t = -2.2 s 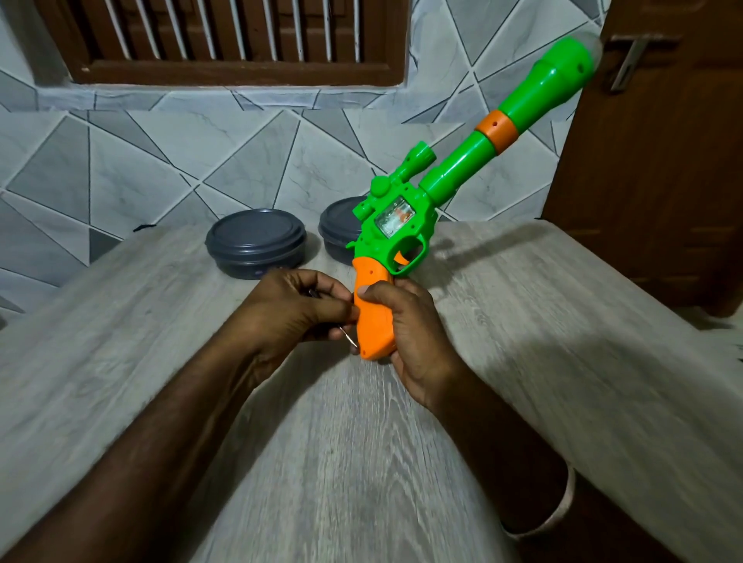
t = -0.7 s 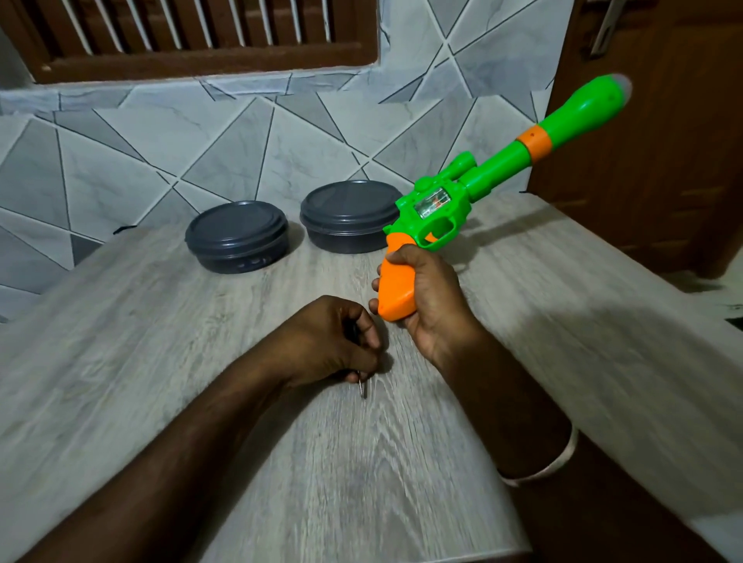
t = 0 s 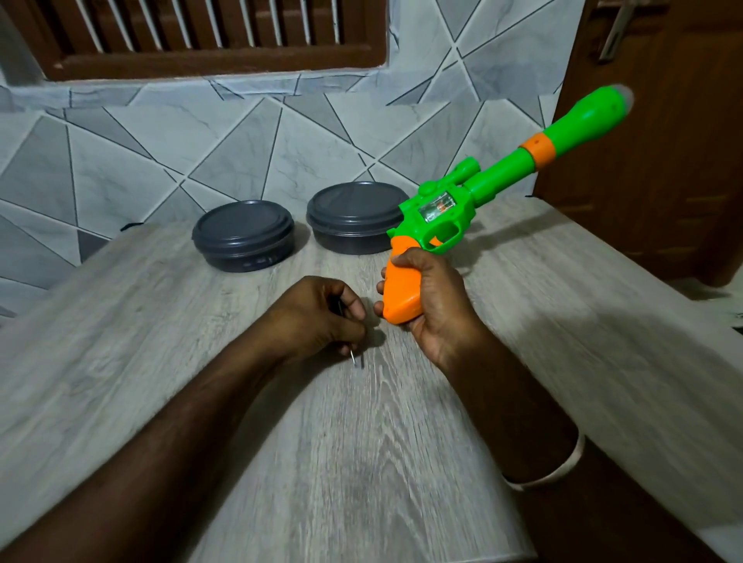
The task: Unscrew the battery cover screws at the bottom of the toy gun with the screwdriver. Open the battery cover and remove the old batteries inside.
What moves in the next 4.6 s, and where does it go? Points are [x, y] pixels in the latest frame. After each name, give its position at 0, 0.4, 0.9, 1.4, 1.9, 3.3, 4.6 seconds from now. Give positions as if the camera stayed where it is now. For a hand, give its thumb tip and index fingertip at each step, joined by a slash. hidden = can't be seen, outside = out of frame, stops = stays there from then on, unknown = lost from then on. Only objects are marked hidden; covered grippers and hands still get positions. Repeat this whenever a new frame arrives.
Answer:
green and orange toy gun: [460, 199] [494, 193] [497, 195] [493, 198] [490, 202] [473, 172] [516, 189]
small black-handled screwdriver: [346, 334] [388, 310] [381, 309] [338, 276] hidden [369, 323] hidden
orange battery cover: [402, 290] [439, 276] [445, 277] [440, 278] [440, 278] [412, 262] [418, 304]
AA battery: hidden hidden hidden hidden hidden [432, 270] [471, 252]
left hand: [352, 338]/[355, 323] [397, 301]/[393, 293] [387, 294]/[387, 290] [335, 255]/[341, 256] [371, 304]/[383, 297] [425, 276]/[406, 284] [402, 304]/[412, 296]
right hand: [391, 261]/[391, 258] [425, 251]/[424, 250] [428, 251]/[428, 252] [425, 253]/[424, 252] [424, 253]/[417, 251] [424, 226]/[399, 236] [458, 218]/[431, 222]

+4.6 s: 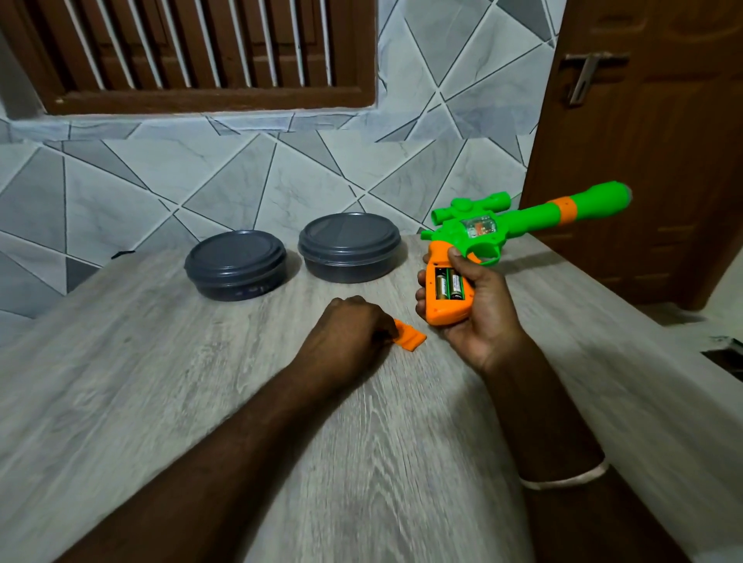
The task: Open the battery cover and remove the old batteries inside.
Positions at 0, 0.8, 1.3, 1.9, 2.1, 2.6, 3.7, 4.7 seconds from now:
green and orange toy gun: [497, 225] [490, 225] [490, 225] [486, 227] [485, 224] [473, 202] [452, 211] [423, 214]
small black-handled screwdriver: hidden [359, 350] [356, 343] [352, 350] [352, 333] [359, 241] [385, 265] [362, 269]
AA battery: [442, 286] [437, 288] [437, 287] [436, 289] [434, 288] [418, 292] [406, 300] [392, 313]
AA battery: [456, 283] [452, 286] [451, 286] [451, 288] [449, 287] [434, 292] [421, 298] [410, 310]
left hand: [392, 333]/[402, 324] [371, 314]/[384, 304] [339, 296]/[352, 287] [362, 355]/[372, 348] [360, 332]/[373, 328] [360, 249]/[345, 221] [392, 266]/[389, 256] [356, 259]/[364, 264]
right hand: [443, 251]/[419, 254] [439, 253]/[415, 259] [438, 252]/[415, 260] [437, 255]/[413, 264] [435, 254]/[411, 263] [421, 251]/[396, 275] [405, 258]/[381, 273] [387, 272]/[362, 289]

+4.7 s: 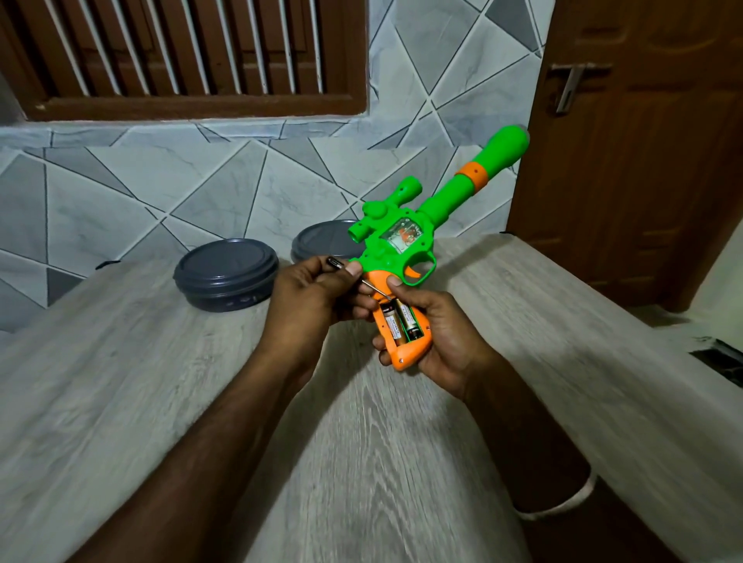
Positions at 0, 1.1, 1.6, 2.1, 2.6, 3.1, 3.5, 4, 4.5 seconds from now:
green and orange toy gun: [420, 222] [448, 210] [511, 219] [503, 224] [489, 221] [457, 214] [451, 220] [453, 221] [454, 226]
small black-handled screwdriver: [359, 279] [372, 306] [370, 301] [367, 296] [364, 292] [380, 254] [387, 269] [390, 267] [394, 283]
AA battery: [392, 324] [401, 307] [393, 370] [392, 382] stops
AA battery: hidden hidden [448, 291] [442, 294] [435, 299] [417, 310] stops
AA battery: [409, 319] [420, 311] [462, 291] [457, 294] [450, 299] [433, 307] stops
left hand: [353, 268]/[361, 273] [413, 311]/[393, 312] [403, 350]/[385, 368] [409, 371]/[385, 383] [366, 298]/[379, 280] [390, 265]/[387, 244] [393, 273]/[389, 264] [395, 271]/[388, 262] [404, 292]/[405, 272]
right hand: [384, 281]/[359, 298] [398, 270]/[376, 279] [452, 255]/[429, 270] [447, 258]/[425, 272] [438, 260]/[415, 275] [414, 267]/[391, 283] [409, 270]/[385, 286] [411, 271]/[389, 287] [410, 266]/[388, 280]

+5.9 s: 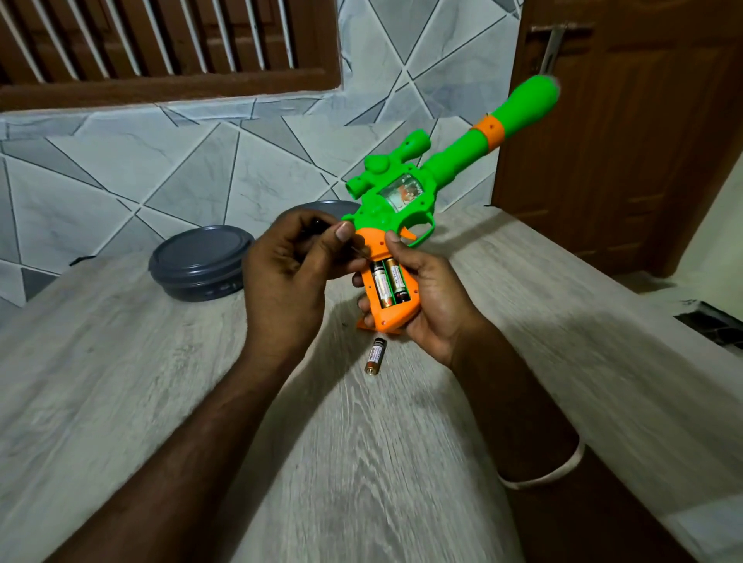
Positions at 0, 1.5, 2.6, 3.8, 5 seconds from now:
green and orange toy gun: [423, 181] [428, 192] [439, 187] [474, 182] [438, 180]
small black-handled screwdriver: [351, 245] [355, 238] [345, 280] hidden hidden
AA battery: [383, 284] [385, 280] [391, 277] [350, 362] [355, 354]
AA battery: [398, 281] [403, 278] [408, 276] [426, 271] [407, 274]
left hand: [338, 228]/[340, 230] [359, 239]/[356, 237] [339, 245]/[359, 240] [371, 342]/[353, 356] [374, 257]/[392, 240]
right hand: [384, 233]/[353, 262] [380, 238]/[356, 255] [380, 246]/[364, 254] [405, 233]/[391, 246] [395, 227]/[366, 239]

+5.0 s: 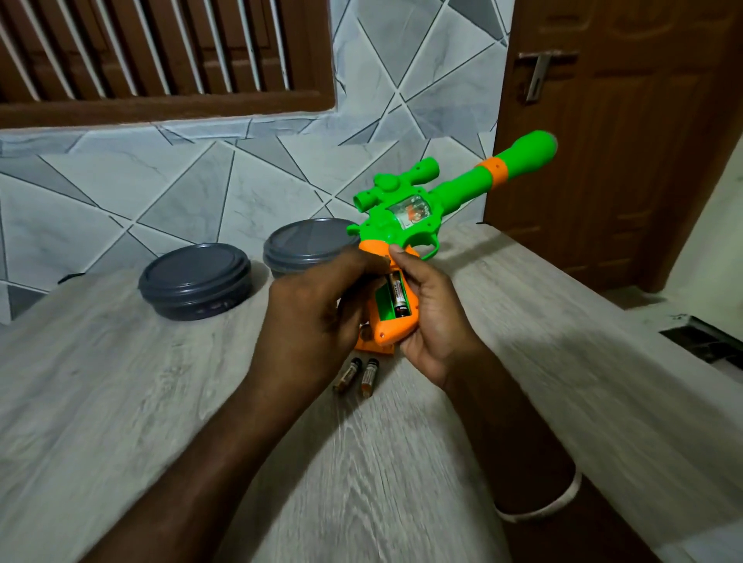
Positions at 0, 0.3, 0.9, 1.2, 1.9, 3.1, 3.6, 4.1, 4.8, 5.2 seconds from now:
green and orange toy gun: [430, 203] [429, 205] [417, 203] [428, 212] [389, 206] [429, 193] [454, 197] [444, 202] [451, 197] [480, 208]
small black-handled screwdriver: hidden hidden [363, 258] [368, 276] [335, 263] [352, 292] hidden hidden hidden [319, 377]
AA battery: [399, 295] [400, 298] [392, 301] [395, 296] [378, 313] [389, 293] [324, 361] [327, 376] [331, 372] [331, 372]
left hand: [367, 279]/[385, 262] [380, 300]/[404, 280] [361, 262]/[366, 256] [368, 279]/[375, 263] [331, 256]/[334, 267] [390, 281]/[380, 290] [336, 335]/[322, 350] [348, 358]/[326, 366] [328, 323]/[330, 331] [335, 349]/[332, 345]
right hand: [388, 248]/[358, 260] [389, 249]/[360, 268] [381, 249]/[350, 280] [392, 249]/[357, 265] [365, 262]/[335, 298] [378, 249]/[350, 264] [402, 243]/[371, 271] [396, 248]/[368, 278] [410, 245]/[381, 272] [437, 252]/[407, 280]

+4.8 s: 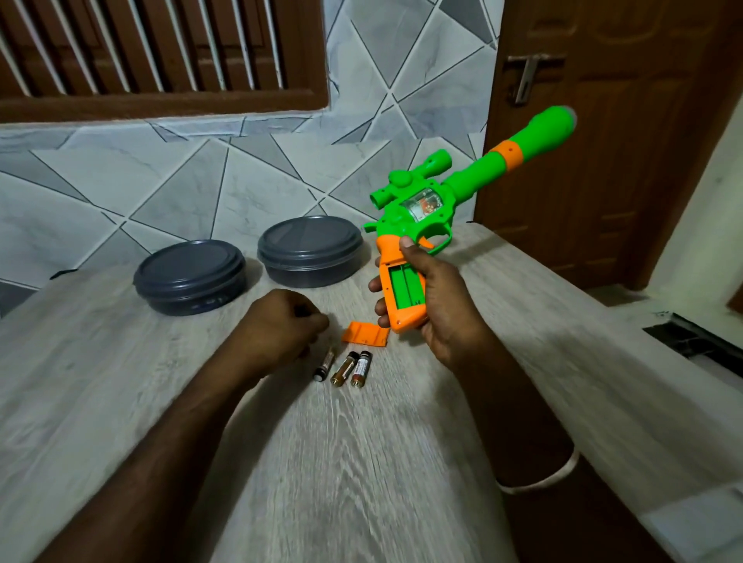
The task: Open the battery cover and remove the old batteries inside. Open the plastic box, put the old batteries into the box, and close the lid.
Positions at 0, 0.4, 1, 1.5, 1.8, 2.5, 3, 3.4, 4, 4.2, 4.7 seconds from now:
green and orange toy gun: [441, 195] [468, 206] [443, 219] [452, 215] [505, 240] [514, 289] [520, 290] stops
small black-handled screwdriver: hidden [314, 367] [296, 388] stops
left hand: [323, 316]/[325, 324] [329, 341]/[326, 337] [323, 360]/[305, 357] [357, 303]/[355, 299] [452, 325]/[455, 301] [509, 344]/[503, 327] [494, 336]/[487, 306] [488, 330]/[479, 303] [321, 236]/[304, 227] [298, 233]/[275, 227] [295, 242]/[271, 243]
right hand: [401, 241]/[373, 267] [427, 248]/[398, 275] [407, 263]/[381, 289] [427, 258]/[403, 289] [489, 282]/[481, 314] [512, 310]/[523, 331] [521, 303]/[562, 334] [526, 297]/[561, 325] [381, 208]/[391, 223] [352, 221]/[365, 234] [337, 227]/[347, 240]

